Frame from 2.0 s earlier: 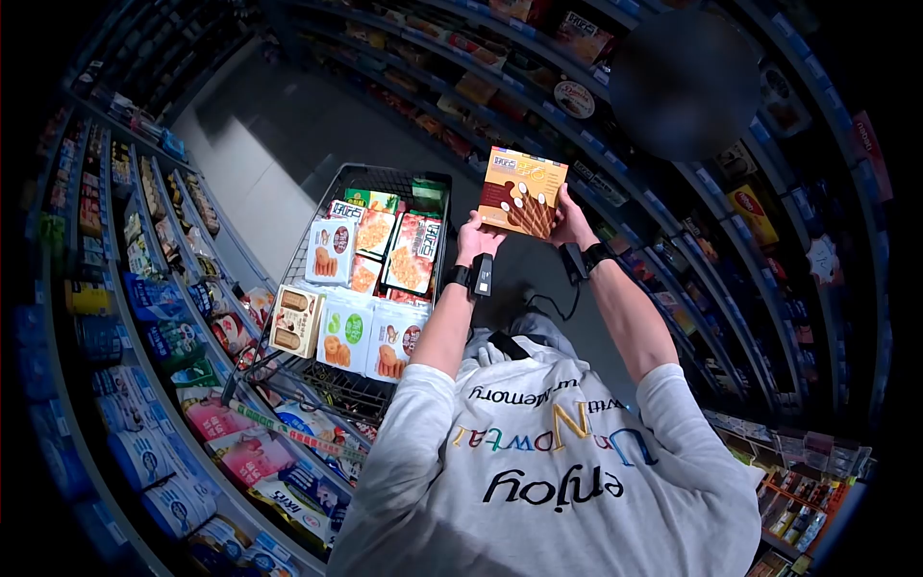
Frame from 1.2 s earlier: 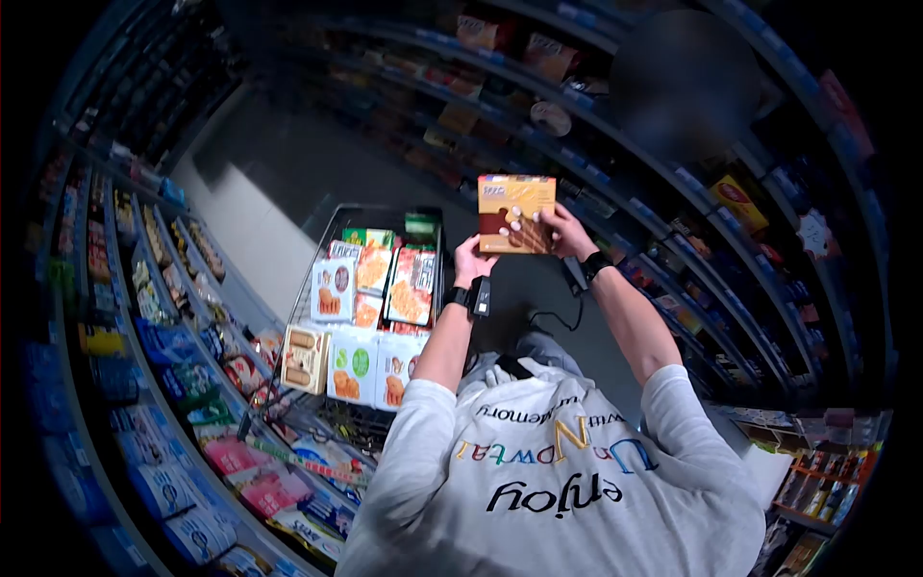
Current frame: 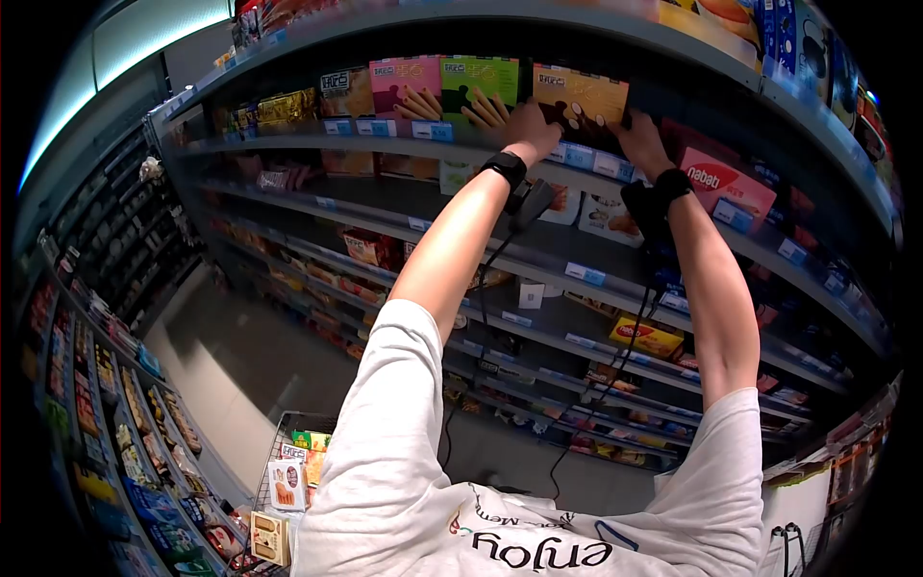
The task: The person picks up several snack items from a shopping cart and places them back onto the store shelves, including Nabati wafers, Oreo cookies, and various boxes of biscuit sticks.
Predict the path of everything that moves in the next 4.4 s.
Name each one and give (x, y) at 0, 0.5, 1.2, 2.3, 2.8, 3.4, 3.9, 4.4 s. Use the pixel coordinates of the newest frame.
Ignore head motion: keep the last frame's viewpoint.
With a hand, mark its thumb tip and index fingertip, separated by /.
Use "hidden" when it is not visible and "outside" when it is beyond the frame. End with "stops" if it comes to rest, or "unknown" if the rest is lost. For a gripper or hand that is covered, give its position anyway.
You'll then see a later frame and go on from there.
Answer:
orange and brown biscuit stick box: (580, 104) (564, 114) hidden (422, 152) (422, 152) hidden hidden hidden
white cookie bag with red logo: (287, 483) (287, 483) (287, 483) (279, 477) (292, 465) (381, 439) (423, 438) (442, 419)
left hand: (554, 120)/(542, 112) (466, 179)/(456, 166) (347, 494)/(353, 495) (281, 483)/(266, 487) (294, 481)/(292, 484) (384, 456)/(383, 457) (384, 436)/(397, 431) (398, 421)/(404, 415)
right hand: (610, 119)/(620, 108) (561, 137)/(565, 108) (397, 415)/(390, 407) (367, 478)/(368, 475) (368, 471)/(369, 468) (391, 442)/(396, 432) (454, 423)/(447, 425) (483, 408)/(474, 404)

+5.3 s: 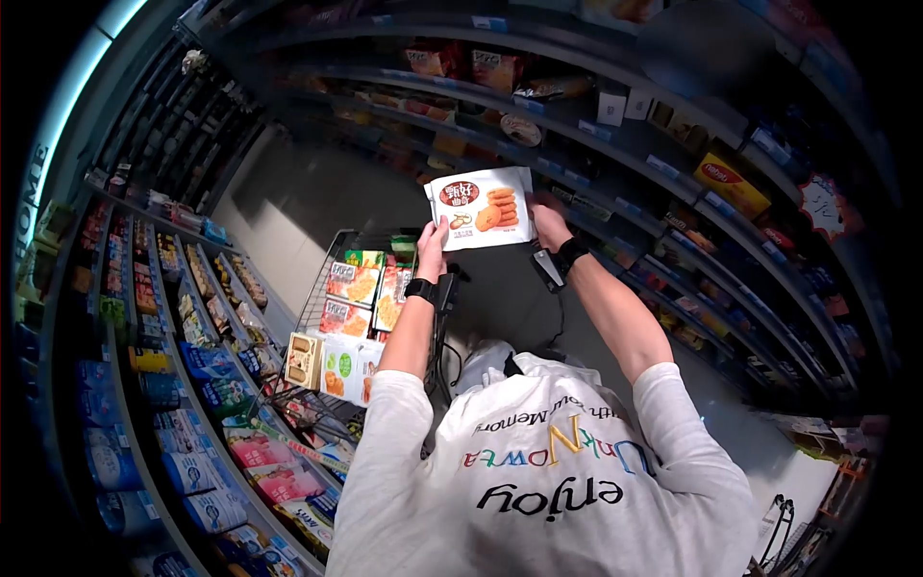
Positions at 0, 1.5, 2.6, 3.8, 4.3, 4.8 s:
white cookie bag with red logo: (482, 209) (709, 49) stops
white cookie bag with red logo: (372, 372) (372, 372) (372, 372) (355, 357) (395, 253) (511, 216)
left hand: (443, 213)/(448, 212) (689, 72)/(684, 55) (385, 339)/(384, 335) (335, 344)/(346, 353) (374, 252)/(391, 256) (488, 223)/(499, 224)
right hand: (527, 190)/(523, 193) (736, 92)/(740, 68) (441, 271)/(437, 265) (362, 332)/(362, 329) (413, 235)/(425, 207) (542, 212)/(543, 211)

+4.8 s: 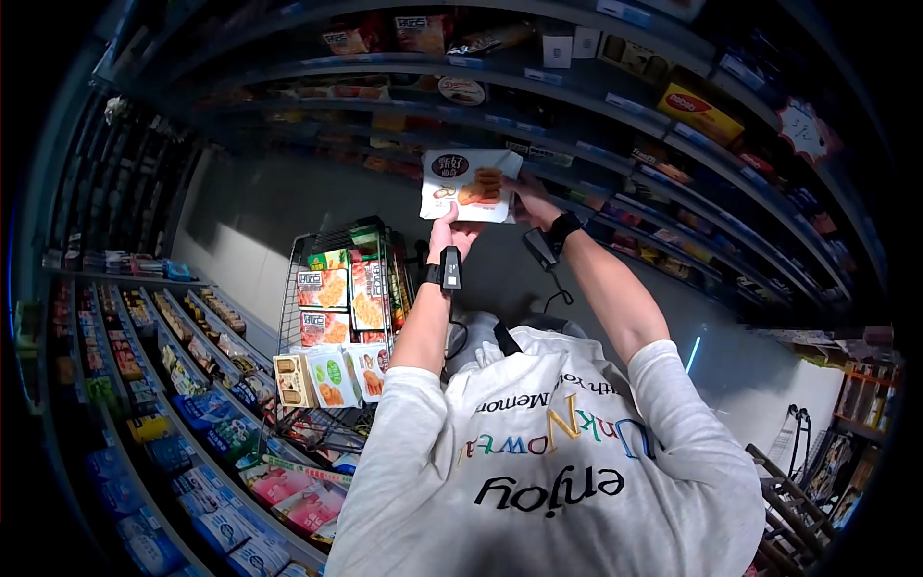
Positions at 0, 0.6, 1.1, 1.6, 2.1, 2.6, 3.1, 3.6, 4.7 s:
white cookie bag with red logo: (470, 185) (507, 175) (447, 222) (427, 238) (441, 195) outside outside stops
white cookie bag with red logo: (371, 372) (371, 372) (371, 372) (371, 372) (371, 372) (371, 372) (371, 372) (371, 372) (344, 362)
left hand: (447, 197)/(459, 195) (459, 186)/(465, 179) (408, 236)/(416, 231) (388, 261)/(396, 252) (421, 216)/(412, 205) outside (641, 4)/outside (527, 101)/(514, 81) (363, 366)/(362, 364)
right hand: (504, 173)/(504, 172) (551, 157)/(543, 153) (481, 190)/(475, 193) (457, 205)/(452, 201) (474, 179)/(477, 156) outside (703, 21)/(723, 6) (597, 74)/(602, 42) (358, 339)/(357, 337)

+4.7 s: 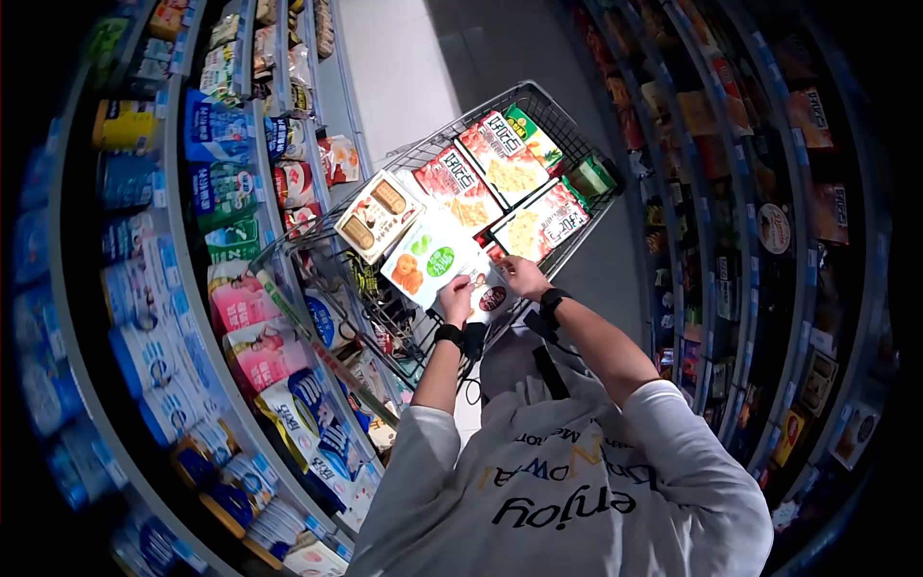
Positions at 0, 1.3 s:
white cookie bag with red logo: (486, 293) (584, 231)
left hand: (470, 281)/(469, 275) (531, 191)/(520, 176)
right hand: (506, 269)/(502, 260) (578, 225)/(580, 209)

